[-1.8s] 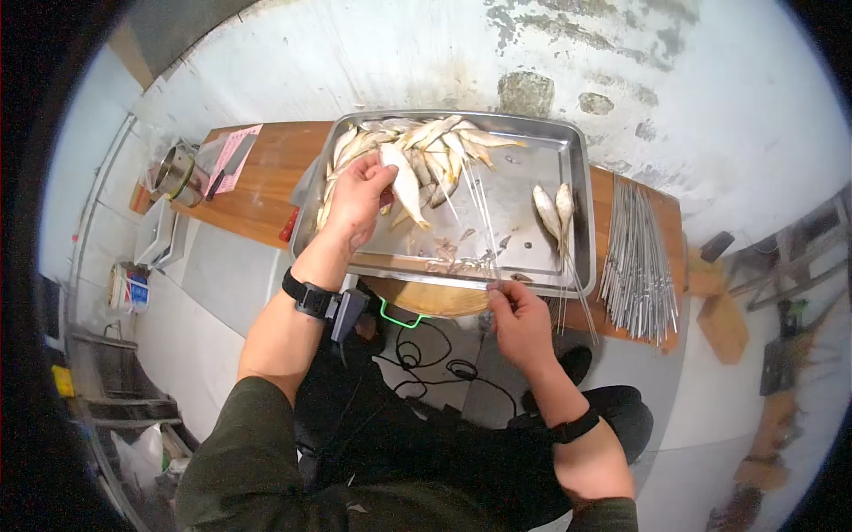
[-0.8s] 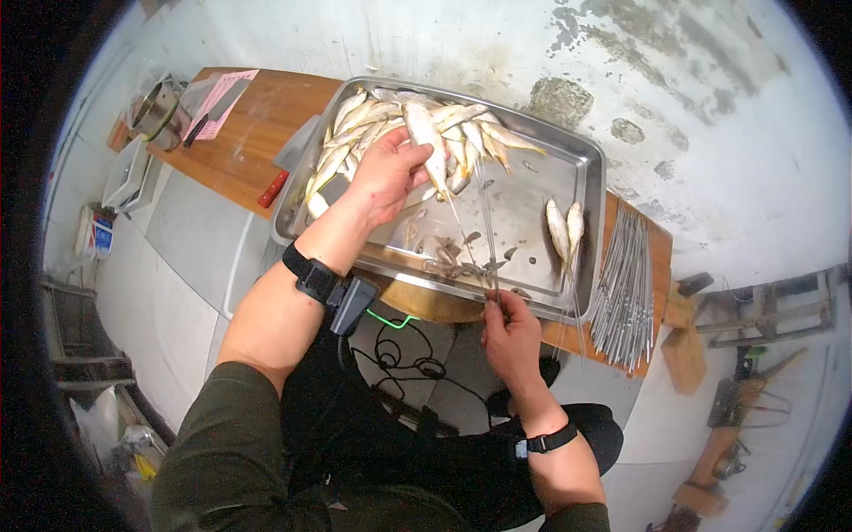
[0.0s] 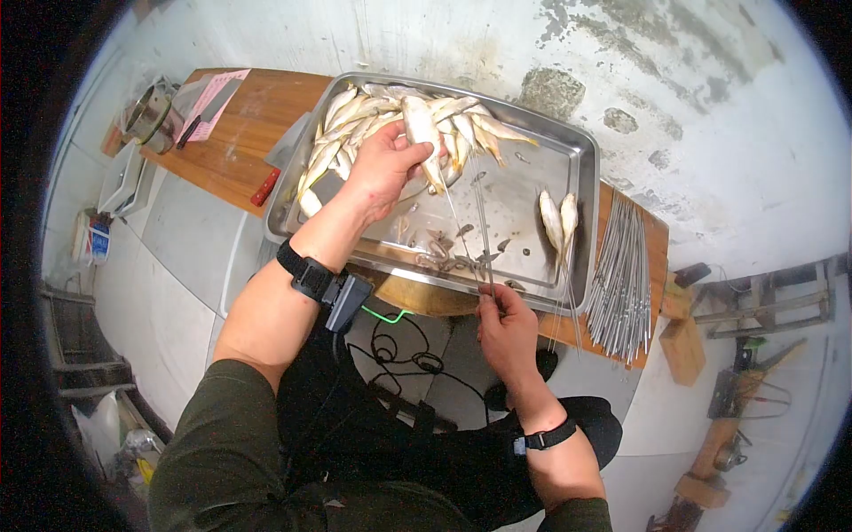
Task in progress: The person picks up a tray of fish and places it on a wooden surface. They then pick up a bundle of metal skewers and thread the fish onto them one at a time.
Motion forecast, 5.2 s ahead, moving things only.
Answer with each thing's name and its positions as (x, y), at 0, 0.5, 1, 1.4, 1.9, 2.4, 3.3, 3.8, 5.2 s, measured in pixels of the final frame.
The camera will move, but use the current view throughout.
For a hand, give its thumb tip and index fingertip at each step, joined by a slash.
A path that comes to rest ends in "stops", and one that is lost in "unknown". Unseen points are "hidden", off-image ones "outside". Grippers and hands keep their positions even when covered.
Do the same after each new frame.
small pale yellow fish: (422, 136) (423, 135) (421, 134) (425, 133) (426, 134) (426, 134) (432, 144) (436, 152) (436, 169)
small bunch of metal skewers: (482, 231) (482, 234) (482, 236) (485, 236) (484, 235) (483, 232) (482, 219) (481, 217) (479, 207)
left hand: (430, 145)/(430, 128) (431, 144)/(433, 130) (430, 143)/(432, 130) (434, 145)/(435, 131) (435, 142)/(436, 130) (434, 142)/(436, 129) (439, 152)/(444, 143) (441, 156)/(448, 149) (425, 137)/(444, 141)
right hand: (485, 297)/(484, 290) (483, 299)/(481, 292) (485, 299)/(483, 292) (484, 300)/(482, 293) (483, 302)/(481, 295) (483, 301)/(482, 294) (478, 292)/(477, 286) (477, 288)/(476, 282) (478, 277)/(475, 272)

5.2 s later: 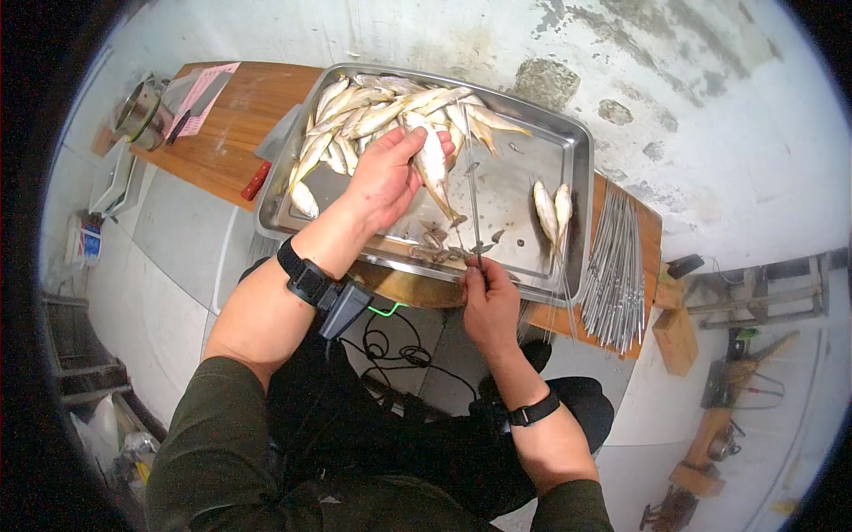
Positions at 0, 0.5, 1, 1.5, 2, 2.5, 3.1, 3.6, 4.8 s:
small pale yellow fish: (430, 160) (436, 162) (430, 161) (441, 172) (449, 165) (432, 143) (428, 132) (416, 120) (411, 114)
small bunch of metal skewers: (474, 198) (476, 196) (476, 198) (478, 195) (479, 189) (469, 201) (473, 214) (476, 228) (474, 230)
left hand: (419, 128)/(438, 131) (429, 134)/(446, 138) (417, 124)/(433, 130) (434, 141)/(448, 146) (455, 176)/(462, 179) (438, 153)/(449, 149) (435, 146)/(443, 139) (422, 135)/(430, 125) (424, 132)/(428, 121)
right hand: (473, 269)/(470, 264) (473, 267)/(471, 261) (475, 269)/(474, 262) (471, 264)/(468, 261) (475, 259)/(473, 253) (479, 268)/(480, 258) (480, 275)/(481, 272) (486, 296)/(490, 292) (484, 296)/(482, 297)

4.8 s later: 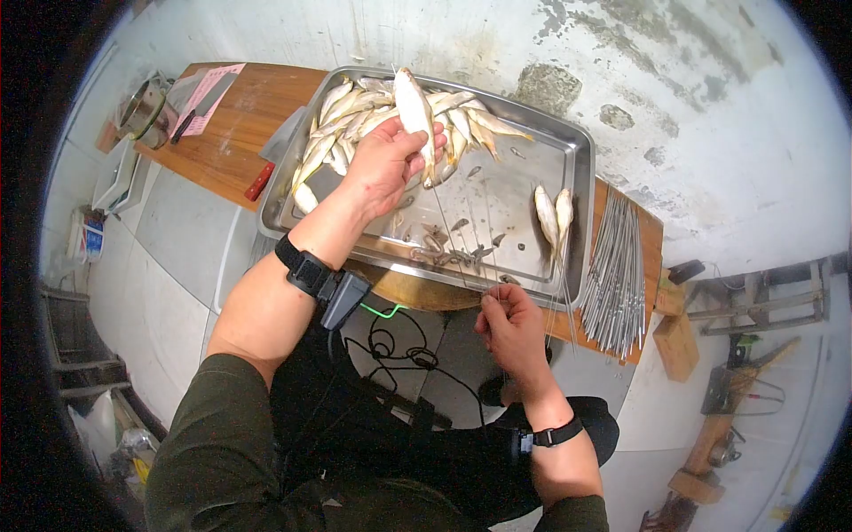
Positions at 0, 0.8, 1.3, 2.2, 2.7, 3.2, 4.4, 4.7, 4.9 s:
small bunch of metal skewers: (475, 233) (476, 233) (477, 236) (472, 229) (464, 222) stops
right hand: (484, 298)/(483, 300) (487, 296)/(483, 300) (481, 303)/(476, 307) (473, 297)/(473, 299) (467, 287)/(467, 289) stops

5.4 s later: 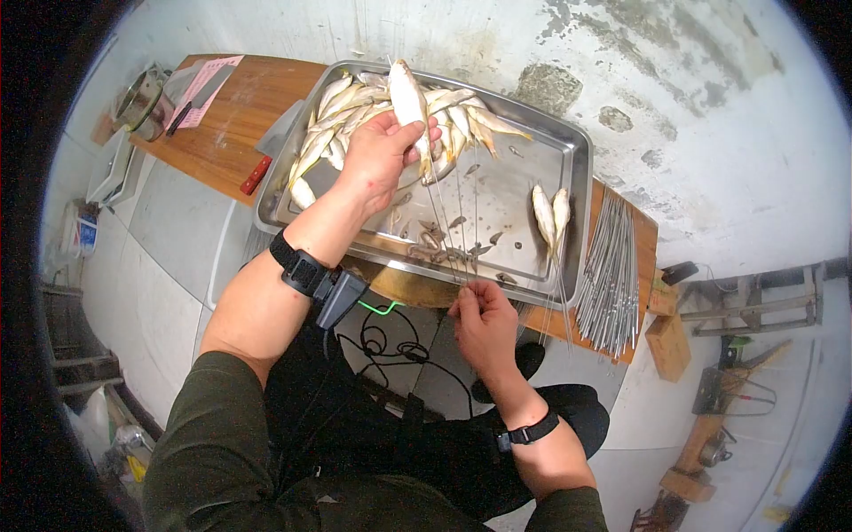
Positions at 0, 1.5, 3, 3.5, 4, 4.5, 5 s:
small pale yellow fish: (410, 108) (408, 104) (418, 114) (422, 117) (423, 115) (416, 121) (421, 134)
left hand: (420, 121)/(429, 118) (420, 117)/(427, 112) (426, 129)/(437, 126) (433, 136)/(441, 131) (433, 138)/(444, 133) (418, 116)/(433, 122) (413, 113)/(433, 119)
right hand: (463, 290)/(462, 292) (471, 296)/(465, 299) (465, 288)/(465, 289) (461, 281)/(460, 282) (463, 282)/(462, 284) (463, 278)/(461, 277) (465, 275)/(464, 273)

